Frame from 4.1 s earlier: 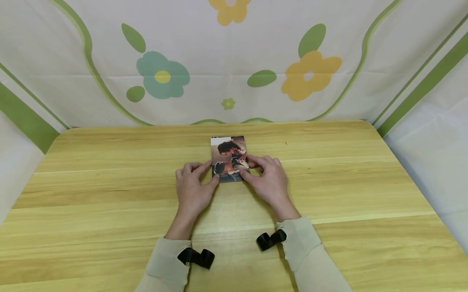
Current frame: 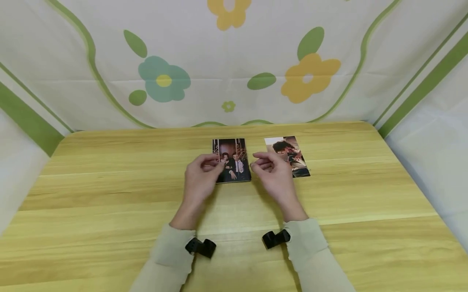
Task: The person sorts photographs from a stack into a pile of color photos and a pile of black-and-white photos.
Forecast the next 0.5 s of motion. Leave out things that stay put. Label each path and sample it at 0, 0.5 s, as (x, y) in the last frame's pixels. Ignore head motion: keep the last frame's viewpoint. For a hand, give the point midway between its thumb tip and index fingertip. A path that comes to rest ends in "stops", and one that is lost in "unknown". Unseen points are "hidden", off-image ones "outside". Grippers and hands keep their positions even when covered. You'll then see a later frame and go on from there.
left hand: (222, 162) (208, 168)

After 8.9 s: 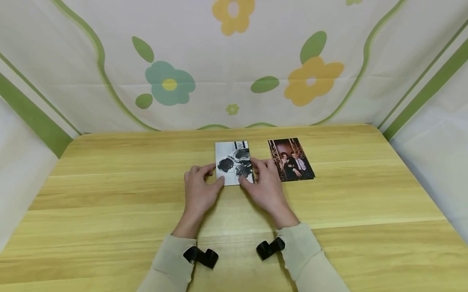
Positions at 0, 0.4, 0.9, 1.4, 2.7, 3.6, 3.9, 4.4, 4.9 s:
light black-and-white photo: (234, 163) (233, 161) (230, 154) (221, 156) (178, 167) stops
left hand: (219, 172) (217, 170) (213, 162) (202, 164) (160, 175) (156, 168) (186, 166) (223, 173) (220, 173)
right hand: (245, 168) (244, 167) (244, 161) (234, 163) (191, 174) (197, 171) (226, 164) (254, 166) (252, 169)

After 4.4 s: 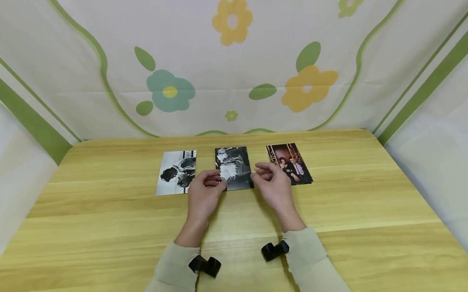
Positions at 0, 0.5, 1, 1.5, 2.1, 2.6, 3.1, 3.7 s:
left hand: (222, 178) (220, 178) (219, 177) (221, 177) (220, 177) (220, 176) (219, 173) (214, 169)

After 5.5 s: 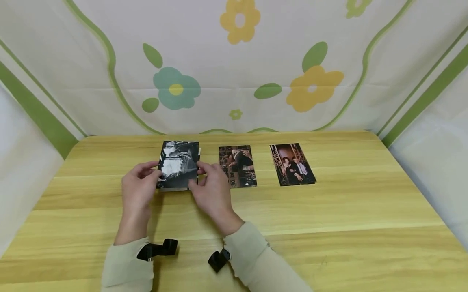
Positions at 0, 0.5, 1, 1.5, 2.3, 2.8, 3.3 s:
left hand: (157, 168) (160, 175) (163, 175) (163, 175) (164, 171) (196, 167) (218, 172)
right hand: (193, 173) (193, 178) (194, 177) (194, 176) (195, 175) (223, 165) (263, 164)

